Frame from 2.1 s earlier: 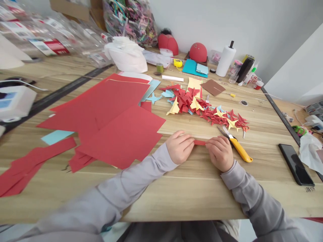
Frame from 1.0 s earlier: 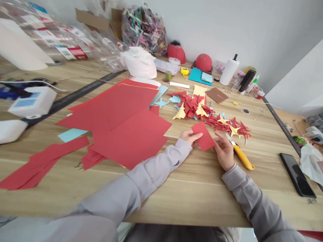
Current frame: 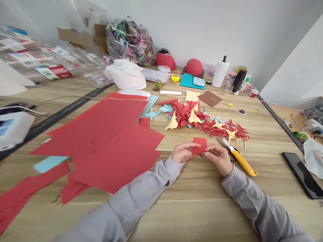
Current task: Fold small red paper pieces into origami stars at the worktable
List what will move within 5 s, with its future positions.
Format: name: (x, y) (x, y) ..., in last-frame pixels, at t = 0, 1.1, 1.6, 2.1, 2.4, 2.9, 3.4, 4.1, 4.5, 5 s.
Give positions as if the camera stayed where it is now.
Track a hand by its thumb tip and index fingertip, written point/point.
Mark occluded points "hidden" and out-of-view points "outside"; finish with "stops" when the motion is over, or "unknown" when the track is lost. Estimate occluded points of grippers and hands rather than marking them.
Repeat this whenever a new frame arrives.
small red paper square: (199, 146) (201, 150) (201, 150) (201, 155) (201, 156) (201, 157) stops
left hand: (196, 152)/(200, 146) (198, 158)/(203, 158) (200, 151)/(198, 147) (200, 154)/(197, 147) (201, 154)/(199, 149) (200, 153)/(199, 153) (201, 153)/(199, 153) (201, 153)/(199, 153) (202, 155)/(199, 155) (203, 154)/(197, 156)

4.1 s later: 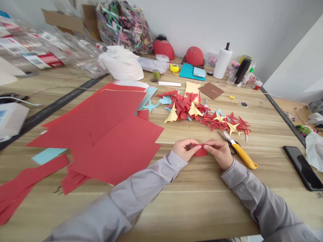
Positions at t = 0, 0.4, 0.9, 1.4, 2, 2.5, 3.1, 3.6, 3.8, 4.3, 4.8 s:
left hand: (201, 146)/(199, 146) (202, 148)/(200, 148) (204, 147)/(197, 149) (202, 147)/(203, 145) (202, 145)/(201, 146) (203, 148)/(201, 149) (203, 149)/(199, 151) (204, 145)/(192, 152) (202, 144)/(192, 153) (203, 146)/(189, 157) (201, 143)/(201, 146)

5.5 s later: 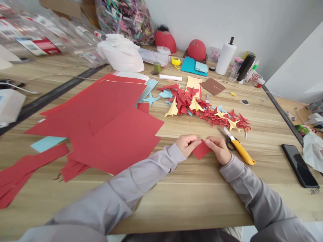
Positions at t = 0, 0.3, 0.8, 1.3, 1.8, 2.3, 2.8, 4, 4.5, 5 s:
small red paper square: (201, 150) (201, 153) (202, 153) (202, 153) (205, 147) (204, 145) (198, 151) (196, 145) (202, 153) (202, 152)
left hand: (201, 141)/(194, 149) (204, 144)/(195, 152) (203, 145)/(198, 151) (201, 145)/(199, 151) (199, 144)/(198, 149) (203, 143)/(202, 143) (202, 142)/(201, 145) (199, 137)/(197, 139) (201, 144)/(201, 147) (200, 146)/(197, 153)
right hand: (204, 141)/(206, 150) (202, 142)/(201, 146) (202, 141)/(203, 146) (203, 141)/(204, 145) (208, 136)/(208, 142) (209, 136)/(208, 140) (202, 144)/(203, 147) (204, 141)/(204, 144) stops

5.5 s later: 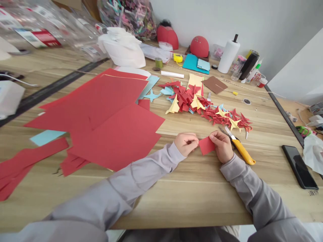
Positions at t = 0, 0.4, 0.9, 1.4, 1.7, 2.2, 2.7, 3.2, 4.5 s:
small red paper square: (206, 145) (207, 145) (203, 149) (202, 147) (200, 149) (197, 149) (198, 144) (205, 146) (202, 141)
left hand: (198, 142)/(197, 149) (202, 141)/(197, 146) (203, 143)/(203, 145) (201, 140)/(199, 143) (203, 141)/(201, 143) (203, 140)/(200, 142) (201, 135)/(197, 137) (205, 141)/(199, 142) (202, 136)/(199, 137)
right hand: (210, 135)/(211, 137) (210, 136)/(210, 138) (203, 142)/(205, 143) (206, 139)/(205, 143) (203, 142)/(205, 145) (200, 146)/(204, 149) (206, 138)/(208, 144) (208, 136)/(211, 144) (204, 140)/(208, 142)

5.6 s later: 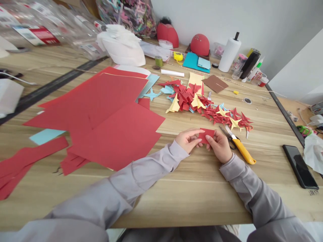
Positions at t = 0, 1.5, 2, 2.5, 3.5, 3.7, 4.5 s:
small red paper square: (206, 136) (205, 133) (203, 133) (205, 134) (200, 127) stops
left hand: (203, 140)/(205, 133) (202, 138)/(203, 124) (203, 138)/(198, 130) (201, 135)/(204, 136) (200, 135)/(200, 132) stops
right hand: (206, 135)/(206, 136) (206, 138)/(206, 129) (206, 139)/(203, 132) (209, 141)/(202, 139) (205, 139)/(203, 138) (206, 138)/(209, 134) (204, 142)/(208, 134)

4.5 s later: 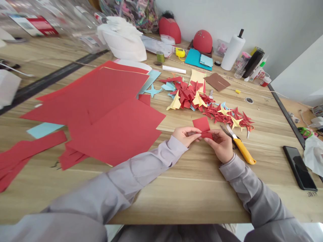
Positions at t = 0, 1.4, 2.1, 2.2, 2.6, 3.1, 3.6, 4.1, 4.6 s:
small red paper square: (202, 127) (203, 129) (202, 129) (203, 130) (203, 130) (203, 130) (200, 134) stops
left hand: (204, 135)/(202, 133) (204, 137)/(192, 134) (204, 137)/(193, 133) (204, 140)/(193, 132) (206, 138)/(193, 131) (205, 138)/(193, 129) (206, 140)/(205, 142) (204, 140)/(203, 144) (204, 139)/(202, 145)
right hand: (205, 140)/(208, 133) (207, 135)/(209, 135) (208, 135)/(210, 135) (208, 135)/(210, 135) (208, 135)/(210, 135) (208, 135)/(210, 135) (206, 138)/(209, 138) (205, 138)/(207, 138) (204, 140)/(204, 145)

